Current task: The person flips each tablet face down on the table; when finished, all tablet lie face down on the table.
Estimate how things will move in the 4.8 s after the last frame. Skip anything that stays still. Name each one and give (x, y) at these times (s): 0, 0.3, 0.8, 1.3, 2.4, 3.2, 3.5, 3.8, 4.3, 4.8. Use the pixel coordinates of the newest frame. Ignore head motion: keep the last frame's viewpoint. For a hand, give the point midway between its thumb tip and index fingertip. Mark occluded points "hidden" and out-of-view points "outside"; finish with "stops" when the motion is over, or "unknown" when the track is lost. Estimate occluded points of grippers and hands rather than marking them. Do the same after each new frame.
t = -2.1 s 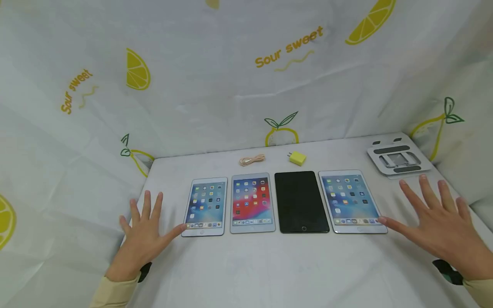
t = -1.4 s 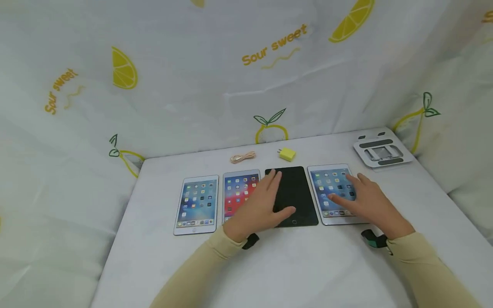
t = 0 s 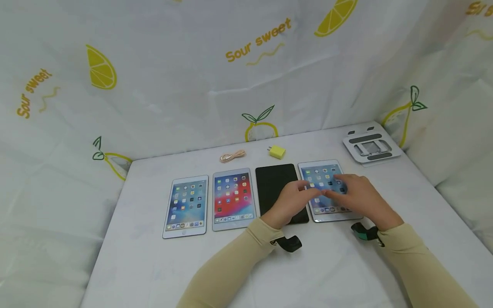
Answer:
large gold tablet with white bezel: (329, 190) (328, 189) (317, 184) (315, 182) (311, 182) (310, 183) (310, 183) (315, 182) (328, 184) (331, 187)
left hand: (322, 187) (318, 181) (310, 173) (310, 171) (311, 168) (312, 168) (311, 169) (316, 174) (326, 186) (326, 187)
right hand: (336, 185) (332, 181) (321, 176) (318, 175) (312, 173) (313, 172) (312, 170) (320, 168) (347, 170) (357, 178)

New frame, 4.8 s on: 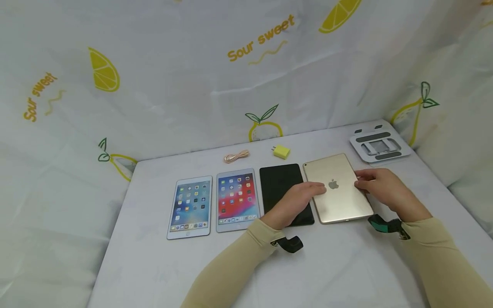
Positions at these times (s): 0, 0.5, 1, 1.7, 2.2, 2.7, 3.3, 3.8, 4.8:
gray tablet with black screen: (286, 194) (286, 194) (286, 194) (286, 194) (284, 194) (283, 195) (282, 193) (280, 191) (276, 188)
left hand: (332, 188) (334, 189) (331, 187) (280, 183) (278, 182) (275, 180) (272, 178) (271, 176) (269, 169)
right hand: (364, 179) (361, 180) (356, 174) (294, 181) (292, 184) (291, 183) (288, 184) (286, 182) (278, 179)

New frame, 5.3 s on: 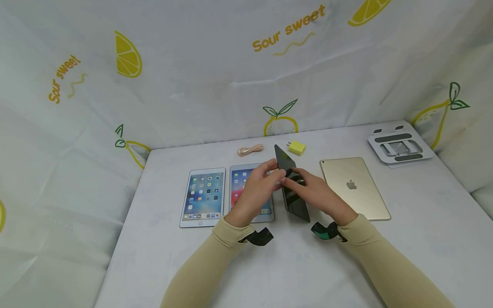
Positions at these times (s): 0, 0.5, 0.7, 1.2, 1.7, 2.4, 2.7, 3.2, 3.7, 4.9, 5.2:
gray tablet with black screen: (291, 183) (290, 183) (289, 183) (287, 183) (287, 183) (295, 183) (302, 185) (304, 187) (302, 190) stops
left hand: (286, 164) (288, 164) (288, 164) (288, 164) (289, 165) (300, 173) (302, 180) (300, 182) (299, 181) (296, 180) (295, 180)
right hand: (294, 174) (293, 173) (291, 173) (290, 173) (291, 173) (305, 167) (315, 171) (325, 176) (325, 180) (320, 187) (317, 188)

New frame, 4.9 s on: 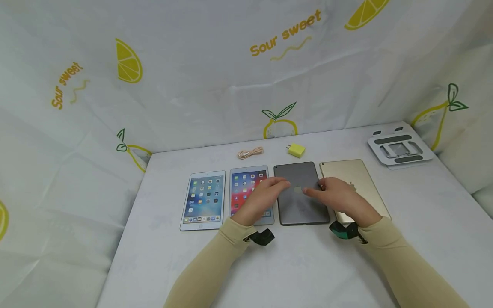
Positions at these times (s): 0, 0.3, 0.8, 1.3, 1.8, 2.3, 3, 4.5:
small gold tablet with red wallpaper: (250, 195) (250, 195) (250, 195) (250, 195) (250, 195) (249, 195) (247, 191) (245, 187)
left hand: (295, 182) (294, 182) (268, 178) (246, 186) (245, 185) (242, 183) (236, 175) (236, 169)
right hand: (319, 189) (316, 191) (300, 182) (260, 189) (257, 190) (257, 190) (254, 189) (249, 182)

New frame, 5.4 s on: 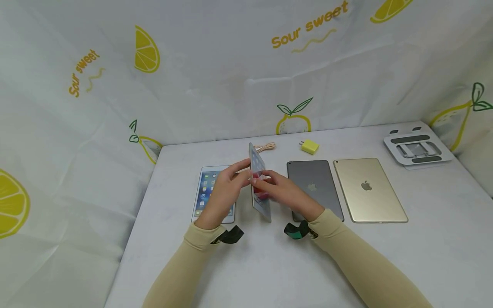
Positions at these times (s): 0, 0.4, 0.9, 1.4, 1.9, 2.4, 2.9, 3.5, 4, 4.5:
small gold tablet with red wallpaper: (259, 182) (259, 182) (257, 183) (256, 183) (262, 183) (271, 184) (270, 187) (266, 189) stops
left hand: (256, 165) (256, 166) (257, 166) (258, 165) (261, 168) (265, 176) (263, 177) (257, 179) stops
right hand: (262, 176) (262, 176) (260, 176) (260, 176) (269, 172) (286, 174) (290, 178) (290, 184) stops

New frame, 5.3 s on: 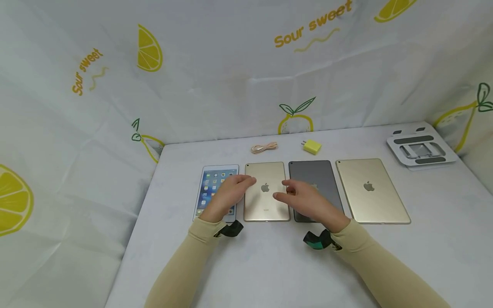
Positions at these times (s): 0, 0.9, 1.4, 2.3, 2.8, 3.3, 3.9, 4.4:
small white tablet with blue wallpaper: (216, 192) (216, 192) (215, 193) (213, 188) (216, 183) (218, 182) stops
left hand: (259, 180) (207, 184) (206, 188) (203, 178) (208, 171) (212, 169) (218, 169) (218, 168)
right hand: (284, 189) (232, 188) (229, 189) (227, 186) (227, 182) (227, 179) stops

